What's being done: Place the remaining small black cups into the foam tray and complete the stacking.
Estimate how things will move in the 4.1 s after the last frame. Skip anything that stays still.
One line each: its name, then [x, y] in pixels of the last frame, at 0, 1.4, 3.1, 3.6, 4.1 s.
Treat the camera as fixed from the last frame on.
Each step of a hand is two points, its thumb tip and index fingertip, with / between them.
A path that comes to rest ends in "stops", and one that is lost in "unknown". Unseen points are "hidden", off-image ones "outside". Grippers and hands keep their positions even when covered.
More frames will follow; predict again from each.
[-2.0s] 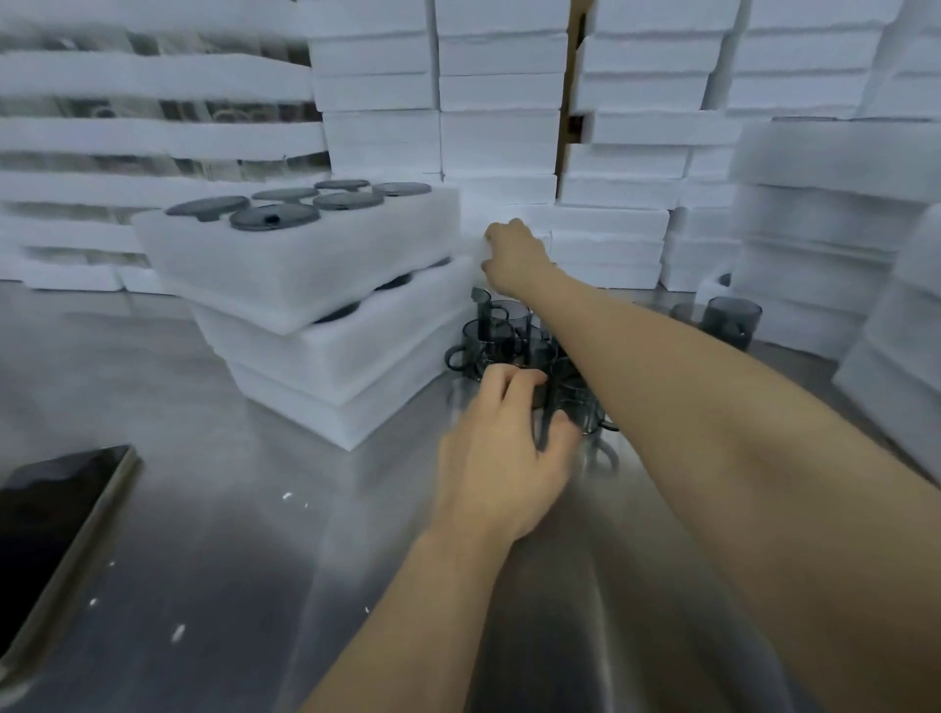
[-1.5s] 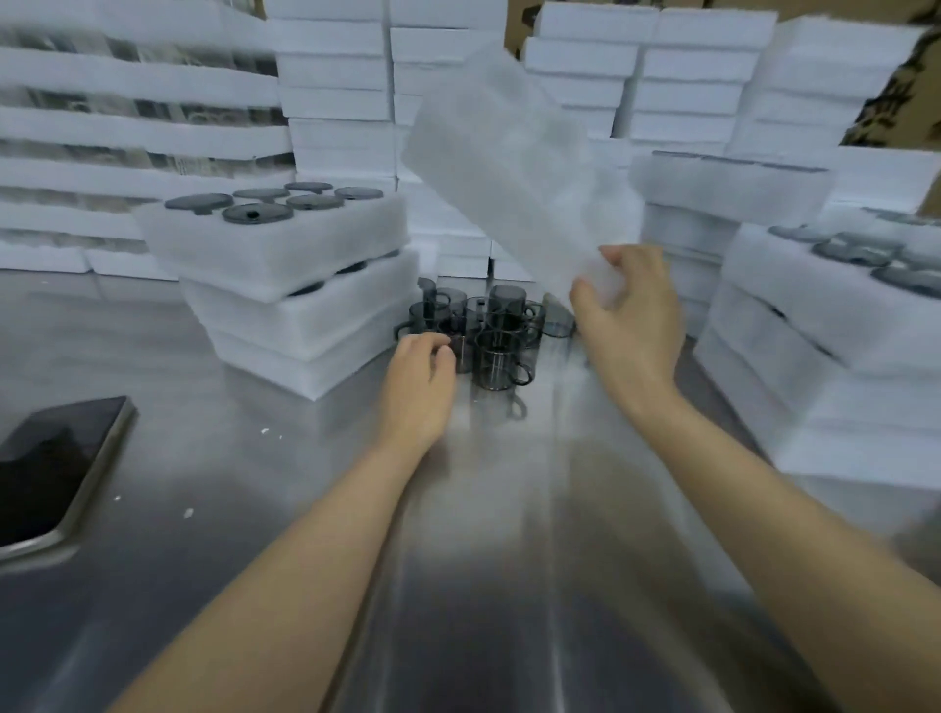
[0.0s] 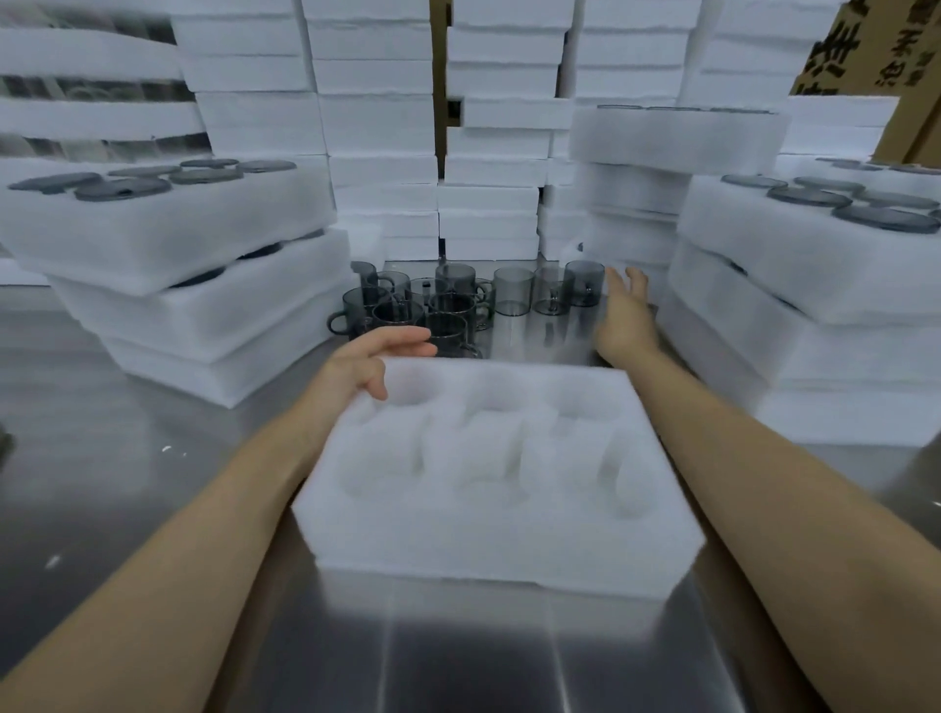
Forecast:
white six-slot foam tray: [497, 468] [543, 443] [549, 442] [509, 409] [536, 455]
small smoky black glass cup: [584, 284] [438, 312] [435, 382] [397, 363] [433, 381]
left hand: [379, 395]/[430, 341] [428, 387]/[437, 341] [423, 370]/[437, 342] [379, 383]/[398, 327] [410, 378]/[436, 332]
right hand: [611, 325]/[607, 273] [458, 322]/[475, 315] [424, 387]/[439, 425] unknown

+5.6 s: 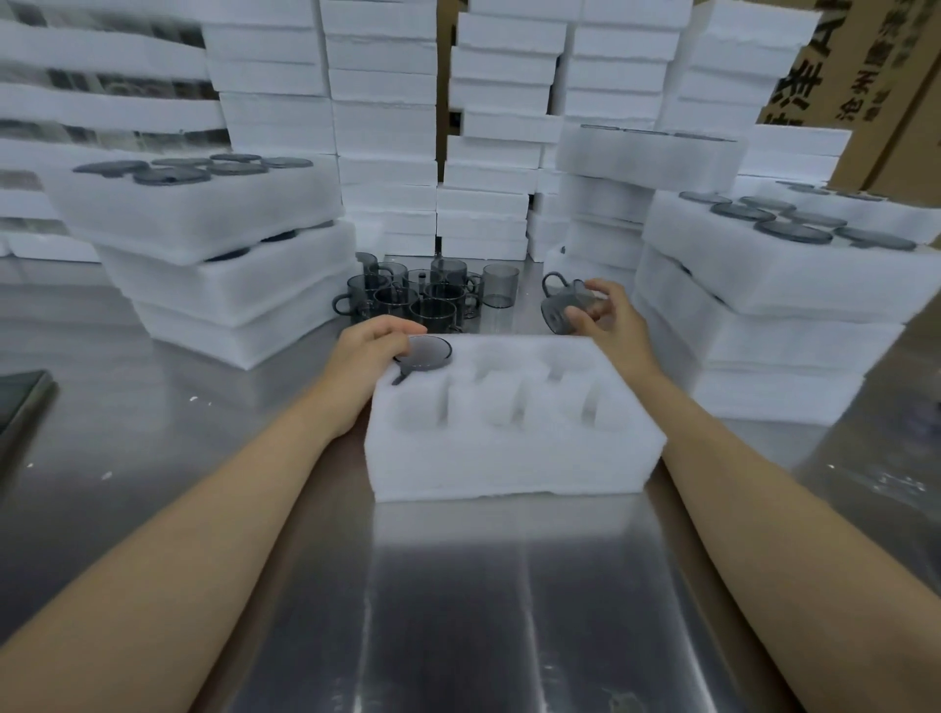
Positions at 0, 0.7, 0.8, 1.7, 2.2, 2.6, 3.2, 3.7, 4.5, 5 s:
small smoky black glass cup: [568, 307] [489, 310] [480, 324] [491, 349] [490, 354] [489, 360] [484, 364] [488, 363] [498, 363] [497, 362]
small smoky black glass cup: [437, 315] [437, 315] [437, 315] [437, 315] [437, 315] [437, 315] [437, 315] [437, 315] [431, 318] [438, 296]
left hand: [403, 345]/[428, 334] [418, 335]/[433, 319] [427, 342]/[442, 330] [445, 355]/[451, 333] [445, 355]/[453, 330] [443, 356]/[452, 333] [439, 345]/[445, 327] [414, 314]/[421, 301] [388, 326]/[396, 321] [418, 304]/[408, 265]
right hand: [570, 308]/[579, 292] [496, 307]/[511, 317] [495, 318]/[505, 319] [493, 355]/[515, 354] [487, 354]/[466, 318] [496, 374]/[466, 338] [499, 400]/[465, 349] [517, 400]/[467, 350] [531, 382]/[473, 349] [530, 332]/[481, 260]

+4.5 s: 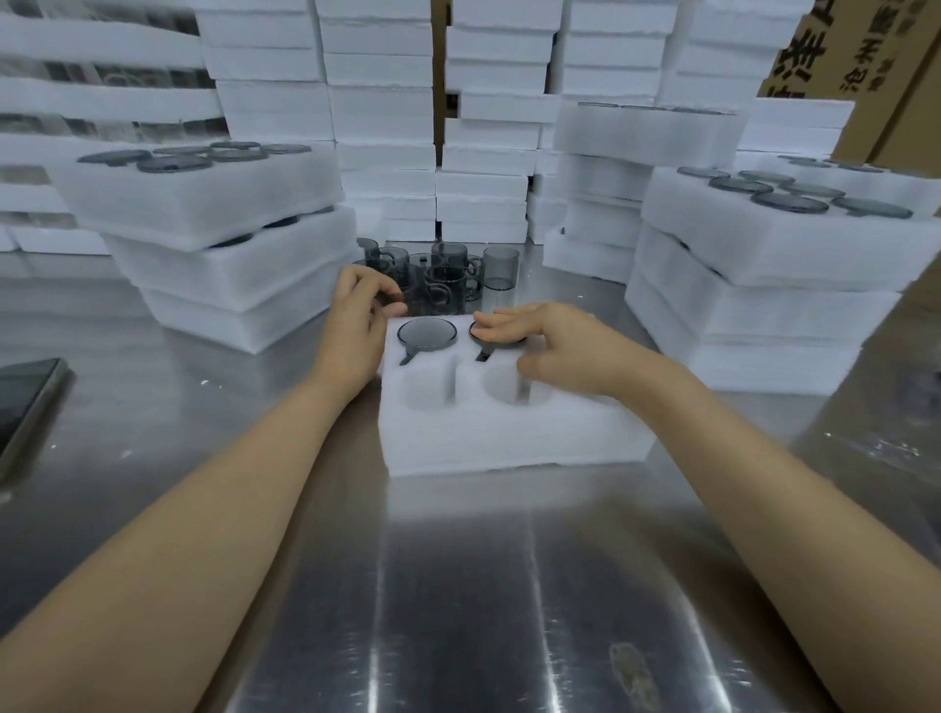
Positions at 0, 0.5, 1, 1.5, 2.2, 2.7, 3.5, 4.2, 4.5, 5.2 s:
white six-slot foam tray: [513, 394] [513, 394] [513, 394] [509, 391] [491, 375] [490, 376] [488, 376] [487, 375] [487, 376] [520, 349]
small smoky black glass cup: [497, 334] [527, 298] stops
small smoky black glass cup: [432, 298] [438, 274] [463, 285] [543, 247] [550, 290] [540, 301] [533, 313] [537, 314] [540, 318] [590, 303]
small smoky black glass cup: [393, 286] [393, 286] [393, 286] [393, 286] [393, 286] [393, 286] [393, 286] [392, 287] [364, 268] [435, 274]
left hand: [391, 308]/[399, 303] [420, 284]/[409, 245] [417, 299]/[437, 250] [410, 316]/[428, 312] [384, 305]/[405, 298] [387, 305]/[407, 301] [349, 305]/[345, 292] [387, 296]/[393, 302] [360, 291]/[360, 289] [411, 291]/[418, 286]
right hand: [531, 358]/[474, 328] [530, 308]/[480, 238] [492, 311]/[494, 301] [557, 251]/[569, 252] [555, 308]/[559, 297] [543, 320]/[530, 270] [515, 340]/[501, 304] [508, 350]/[497, 302] [503, 347]/[499, 305] [553, 321]/[555, 300]

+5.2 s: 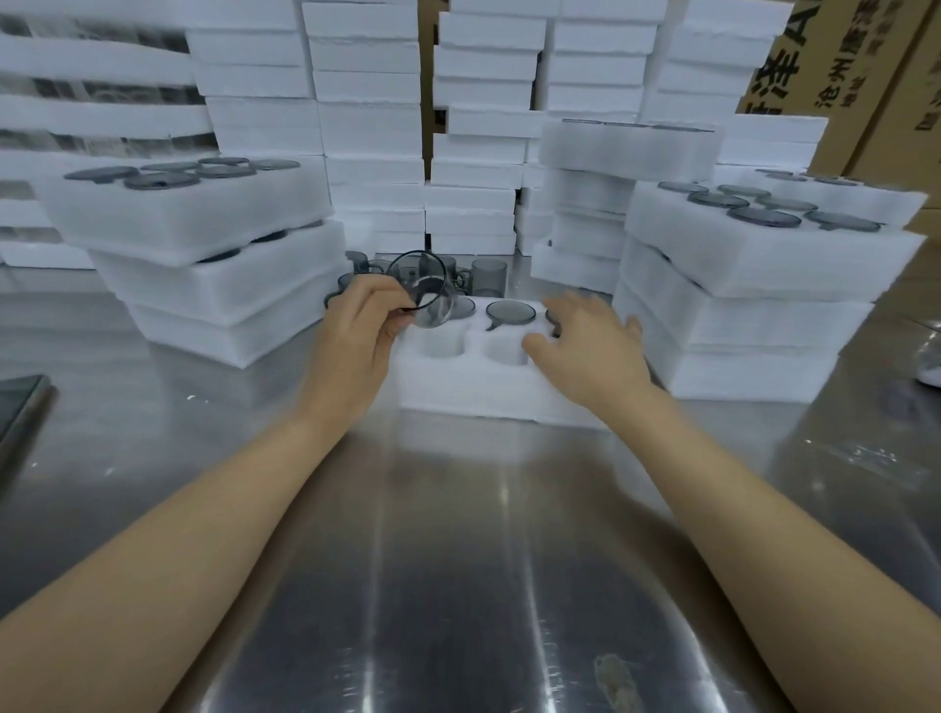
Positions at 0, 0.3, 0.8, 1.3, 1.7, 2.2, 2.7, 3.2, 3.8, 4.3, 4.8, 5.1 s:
white six-slot foam tray: [507, 360] [513, 360] [513, 360] [513, 360] [513, 360] [513, 360] [513, 357] [529, 355] stops
small smoky black glass cup: [422, 288] [460, 309] [456, 314] [438, 323] [439, 327] [438, 336] [439, 342] [459, 344] stops
small smoky black glass cup: [350, 290] [350, 290] [350, 290] [350, 290] [350, 290] [350, 290] [361, 295] [363, 295] [372, 278] [468, 295] [535, 265] [534, 274]
left hand: [398, 305]/[405, 300] [424, 319]/[426, 312] [465, 343]/[444, 281] [443, 329]/[433, 293] [435, 341]/[437, 297] [444, 345]/[443, 315] [358, 312]/[362, 288] [365, 313]/[359, 277] [367, 304]/[376, 281] [430, 308]/[457, 307] [446, 332]/[455, 324] [446, 334]/[452, 335]
right hand: [540, 333]/[542, 312] [505, 332]/[487, 263] [474, 342]/[479, 282] [471, 362]/[459, 312] [475, 355]/[463, 294] [467, 385]/[452, 326] [461, 400]/[455, 347] [488, 396]/[478, 348] [499, 337]/[482, 326] [501, 336]/[487, 276] [547, 294]/[556, 287] [546, 282]/[553, 285]

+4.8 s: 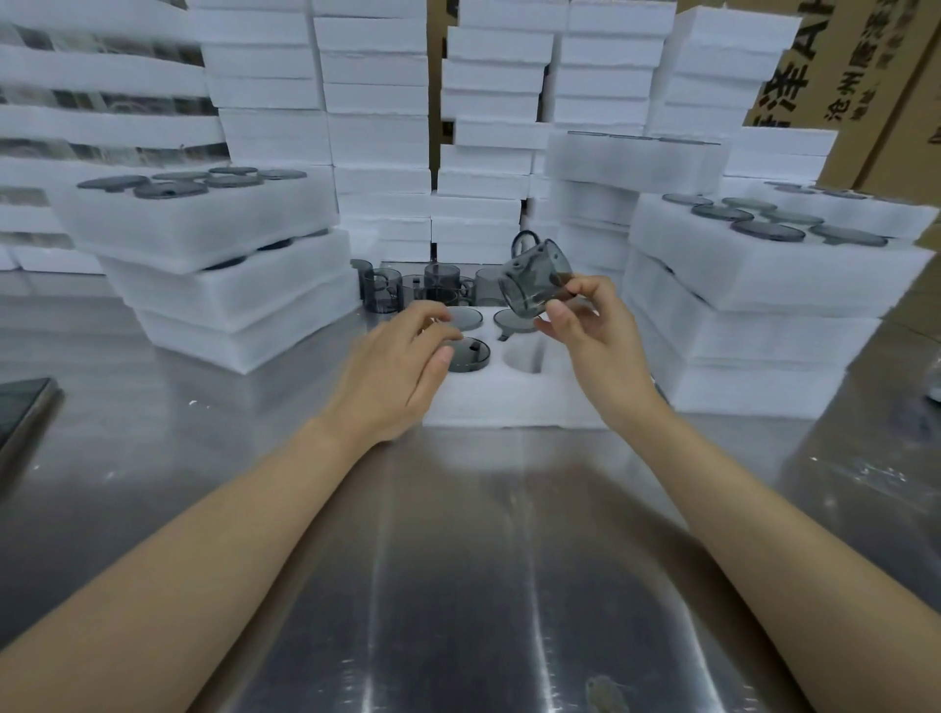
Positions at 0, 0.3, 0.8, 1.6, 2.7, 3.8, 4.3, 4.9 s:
small smoky black glass cup: [535, 276] [533, 285] [533, 331] [527, 349] [522, 356] stops
small smoky black glass cup: [443, 293] [443, 293] [443, 293] [443, 293] [443, 293] [489, 311] [600, 285] [593, 338]
left hand: [446, 342]/[455, 334] [446, 343]/[452, 345] [446, 344]/[456, 348] [446, 344]/[458, 347] [402, 332]/[396, 304] [455, 321]/[465, 322] [452, 337]/[467, 310] [415, 317]/[438, 330]
right hand: [548, 305]/[556, 298] [546, 292]/[553, 296] [525, 325]/[548, 332] [509, 350]/[502, 300] [474, 413]/[506, 321] [498, 355]/[534, 252] [582, 289]/[608, 250] [569, 350]/[568, 309]

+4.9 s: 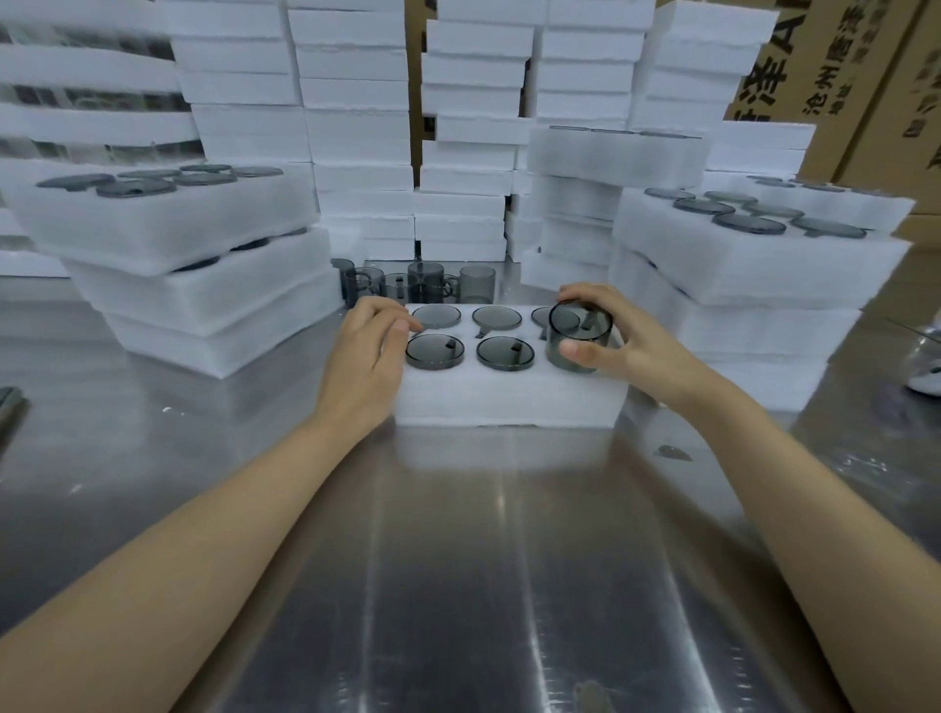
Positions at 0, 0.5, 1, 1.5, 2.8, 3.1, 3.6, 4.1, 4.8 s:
white six-slot foam tray: [507, 366] [507, 367] [505, 367] [506, 366] [508, 366] [506, 365] [507, 365] [514, 346] [507, 330]
small smoky black glass cup: [578, 335] [576, 344] [577, 348] [579, 347] [577, 351] [573, 352] [568, 353] [573, 317] [573, 317]
left hand: [396, 317]/[421, 330] [396, 318]/[423, 336] [394, 320]/[421, 337] [394, 320]/[423, 337] [393, 320]/[424, 334] [393, 323]/[423, 334] [393, 322]/[423, 333] [397, 340]/[412, 326] [445, 376]/[463, 334]
right hand: [553, 347]/[551, 306] [556, 365]/[541, 321] [565, 332]/[544, 327] [588, 309]/[555, 308] [574, 331]/[560, 321] [549, 328]/[551, 303] [514, 361]/[542, 319] [532, 381]/[524, 307] [579, 360]/[546, 297]

